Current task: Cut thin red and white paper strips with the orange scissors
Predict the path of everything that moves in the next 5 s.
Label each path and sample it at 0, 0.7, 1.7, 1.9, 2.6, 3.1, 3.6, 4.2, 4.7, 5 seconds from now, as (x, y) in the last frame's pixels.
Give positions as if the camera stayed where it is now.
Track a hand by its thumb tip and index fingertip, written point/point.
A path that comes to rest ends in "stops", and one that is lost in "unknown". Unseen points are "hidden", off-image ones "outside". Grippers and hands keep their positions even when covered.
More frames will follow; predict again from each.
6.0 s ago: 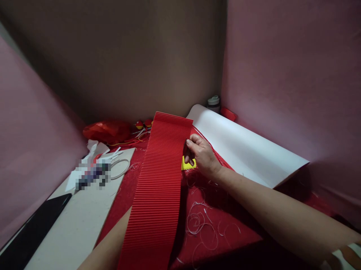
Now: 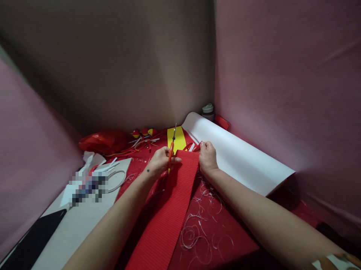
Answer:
orange and yellow scissors: (171, 149) (154, 110) (163, 138) (154, 152) (169, 165) (165, 173) (142, 160) (118, 156) (121, 158) (123, 157)
red corrugated paper sheet: (168, 208) (166, 163) (146, 183) stops
thin red paper strip with white back: hidden (196, 144) (220, 111) (185, 162) (175, 180) (188, 156) (187, 142) (181, 139) stops
left hand: (185, 160)/(173, 155) (165, 120)/(158, 117) (178, 149)/(182, 150) (163, 161)/(171, 163) (176, 183)/(172, 177) (168, 191)/(166, 184) (149, 171)/(145, 167) (136, 161)/(130, 157) (137, 162)/(132, 158) (138, 164)/(133, 158)
right hand: (202, 142)/(201, 147) (200, 140)/(204, 140) (253, 66)/(253, 56) (223, 104)/(227, 99) (185, 151)/(186, 149) (204, 132)/(206, 126) (213, 125)/(212, 123) (216, 124)/(216, 122) (210, 127)/(216, 125) (208, 130)/(214, 127)

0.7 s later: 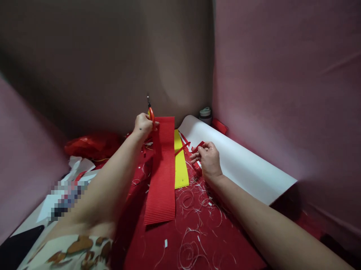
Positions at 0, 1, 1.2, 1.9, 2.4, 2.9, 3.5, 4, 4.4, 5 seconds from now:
orange and yellow scissors: (151, 113) (161, 147) (151, 163) (166, 173) (162, 182) (136, 167) (109, 163) (113, 165) (114, 165) (119, 163)
red corrugated paper sheet: (162, 170) (141, 201) stops
thin red paper strip with white back: (195, 149) (225, 118) (184, 172) (173, 189) (187, 164) (186, 149) (179, 145) (180, 146) (182, 146) (183, 150)
left hand: (162, 123)/(154, 120) (178, 161)/(182, 161) (161, 174)/(170, 175) (174, 194)/(169, 186) (165, 203)/(162, 194) (144, 180)/(139, 175) (129, 168)/(123, 164) (130, 170)/(125, 165) (131, 171)/(126, 165) (137, 172)/(129, 166)
right hand: (199, 146)/(203, 146) (263, 71)/(265, 60) (225, 109)/(230, 104) (183, 157)/(184, 155) (203, 138)/(206, 132) (213, 130)/(212, 129) (217, 129)/(216, 127) (210, 132)/(217, 130) (208, 135)/(214, 133) (202, 141)/(208, 138)

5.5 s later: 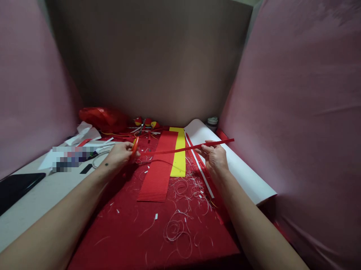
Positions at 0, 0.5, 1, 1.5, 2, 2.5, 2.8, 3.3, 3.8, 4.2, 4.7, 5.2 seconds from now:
orange and yellow scissors: (136, 143) (152, 152) (169, 161) (169, 163) (169, 163) (169, 163) (169, 163) (169, 164) (170, 164) stops
right hand: (202, 146)/(209, 142) (200, 147)/(208, 143) (192, 149)/(200, 143) (191, 150)/(198, 145) (190, 151)/(199, 146) (190, 152)/(198, 147) (189, 153)/(196, 147) (187, 153)/(195, 147) (185, 155)/(193, 148) (184, 158)/(191, 149) (183, 159)/(190, 149) (182, 160)/(188, 151)

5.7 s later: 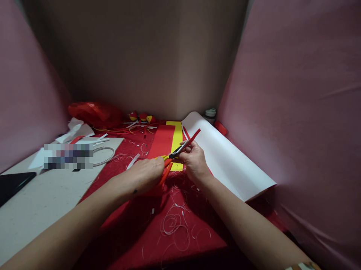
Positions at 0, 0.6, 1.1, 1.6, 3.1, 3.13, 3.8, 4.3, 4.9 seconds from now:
orange and yellow scissors: (170, 159) (169, 158) (167, 158) (169, 158) (142, 142) (142, 141) (118, 124) (106, 122) (90, 120)
thin red paper strip with white back: (188, 143) (187, 141) (186, 141) (185, 142) (179, 143) (180, 143) (181, 136) (182, 134) (182, 132)
left hand: (164, 167)/(160, 169) (162, 168)/(160, 169) (159, 170)/(158, 170) (164, 167)/(161, 168) (143, 162)/(144, 156) (143, 161)/(143, 155) (130, 145)/(127, 139) (122, 139)/(120, 134) (117, 134)/(114, 128)
right hand: (177, 155)/(183, 144) (186, 144)/(187, 142) (184, 144)/(186, 146) (183, 145)/(185, 146) (205, 135)/(206, 135) (205, 135)/(207, 134) (210, 133)/(213, 134) (214, 133)/(216, 134) (218, 132)/(219, 133)

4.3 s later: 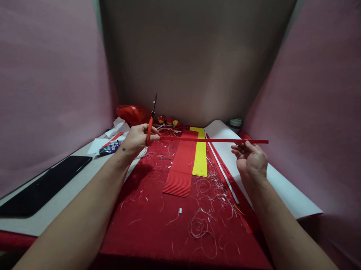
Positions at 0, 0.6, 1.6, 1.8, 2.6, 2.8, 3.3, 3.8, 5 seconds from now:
orange and yellow scissors: (151, 122) (141, 119) (139, 120) (140, 118) (139, 123) (144, 128) (181, 138) (177, 138) (182, 142)
thin red paper strip with white back: (213, 140) (214, 138) (215, 138) (215, 138) (209, 143) (211, 145) (216, 147) (211, 147) (217, 150)
left hand: (161, 138)/(159, 133) (158, 134)/(156, 128) (160, 131)/(157, 127) (161, 132)/(158, 127) (159, 132)/(154, 127) (163, 136)/(159, 133) (193, 153)/(192, 147) (187, 153)/(184, 149) (186, 160)/(185, 153)
right hand: (245, 143)/(248, 144) (249, 142)/(251, 143) (252, 143)/(254, 143) (252, 144)/(253, 143) (236, 148)/(241, 142) (233, 147)/(237, 141) (230, 143)/(228, 138) (230, 141)/(221, 138) (215, 149)/(211, 149)

